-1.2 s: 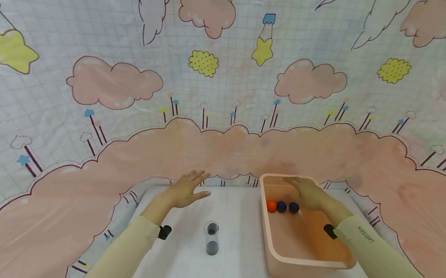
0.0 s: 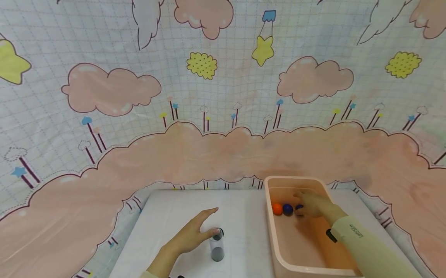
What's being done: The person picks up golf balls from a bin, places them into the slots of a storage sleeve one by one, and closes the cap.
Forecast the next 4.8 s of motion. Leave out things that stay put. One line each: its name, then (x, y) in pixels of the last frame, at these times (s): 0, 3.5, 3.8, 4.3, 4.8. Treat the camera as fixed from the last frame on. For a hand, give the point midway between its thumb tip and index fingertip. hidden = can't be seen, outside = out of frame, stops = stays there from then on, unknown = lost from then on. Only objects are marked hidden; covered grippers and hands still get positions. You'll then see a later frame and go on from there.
clear plastic storage sleeve: (217, 245) (216, 233) (218, 228) (222, 222) (226, 220)
blue golf ball: (300, 210) hidden (297, 205) (295, 200) (288, 203)
left hand: (213, 219) (215, 232) (217, 227) (220, 225) (223, 223)

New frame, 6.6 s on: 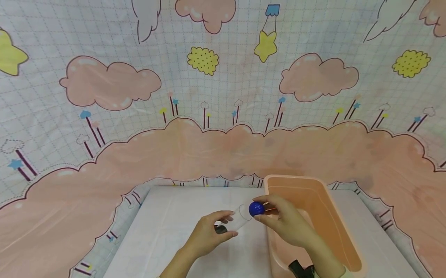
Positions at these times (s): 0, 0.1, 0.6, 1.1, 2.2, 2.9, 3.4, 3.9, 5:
blue golf ball: (256, 209) (255, 210) (253, 212) (251, 214) (251, 215) (232, 232) (231, 232) (226, 231) (222, 234)
right hand: (249, 209) (248, 210) (246, 212) (244, 215) (245, 215) (245, 216) (246, 217) (252, 211) (270, 202)

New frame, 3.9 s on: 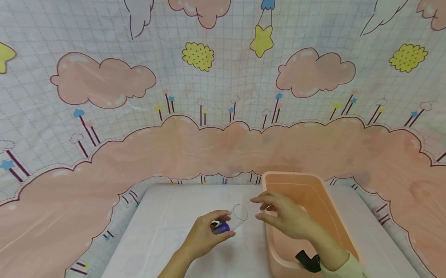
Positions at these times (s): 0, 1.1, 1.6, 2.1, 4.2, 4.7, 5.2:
clear plastic storage sleeve: (231, 220) (227, 223) (228, 224) (227, 225) (225, 225) stops
blue golf ball: (223, 229) (219, 231) (220, 232) (219, 234) stops
left hand: (228, 223) (225, 226) (225, 227) (224, 228) (222, 227) stops
right hand: (249, 208) (267, 199) (269, 197) (272, 197) unknown

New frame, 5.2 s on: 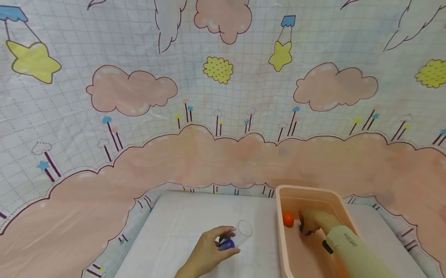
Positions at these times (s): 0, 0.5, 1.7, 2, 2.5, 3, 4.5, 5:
clear plastic storage sleeve: (236, 236) (235, 238) (237, 235) (239, 236) (241, 237) (243, 238) (247, 240) (247, 240)
blue golf ball: (228, 245) (227, 246) (228, 243) (230, 244) (232, 245) (234, 246) (238, 246) (238, 246)
blue golf ball: (303, 228) (305, 227) (299, 225) (291, 225) (278, 231) (269, 233) (259, 230) (257, 230)
left hand: (232, 239) (232, 240) (234, 238) (235, 238) (237, 239) (240, 240) (244, 242) (243, 241)
right hand: (299, 229) (297, 226) (289, 226) (283, 228) (271, 232) (262, 233) (251, 232) (250, 231)

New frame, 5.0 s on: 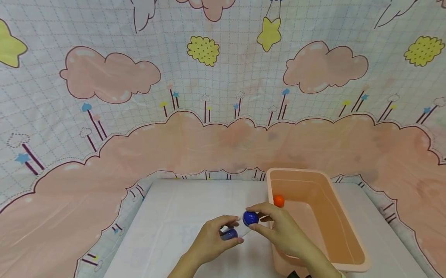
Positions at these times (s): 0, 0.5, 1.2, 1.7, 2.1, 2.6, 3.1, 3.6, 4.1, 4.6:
blue golf ball: (250, 219) (251, 220) (238, 231) (238, 230) (237, 231) (236, 231) stops
right hand: (243, 220) (242, 220) (243, 221) (243, 221) (244, 221) (251, 222) (268, 223) (287, 220) (291, 212) (287, 203)

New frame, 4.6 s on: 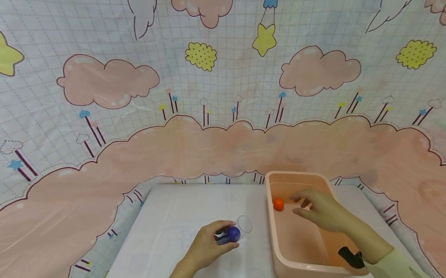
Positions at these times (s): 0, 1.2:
right hand: (286, 205) (273, 201)

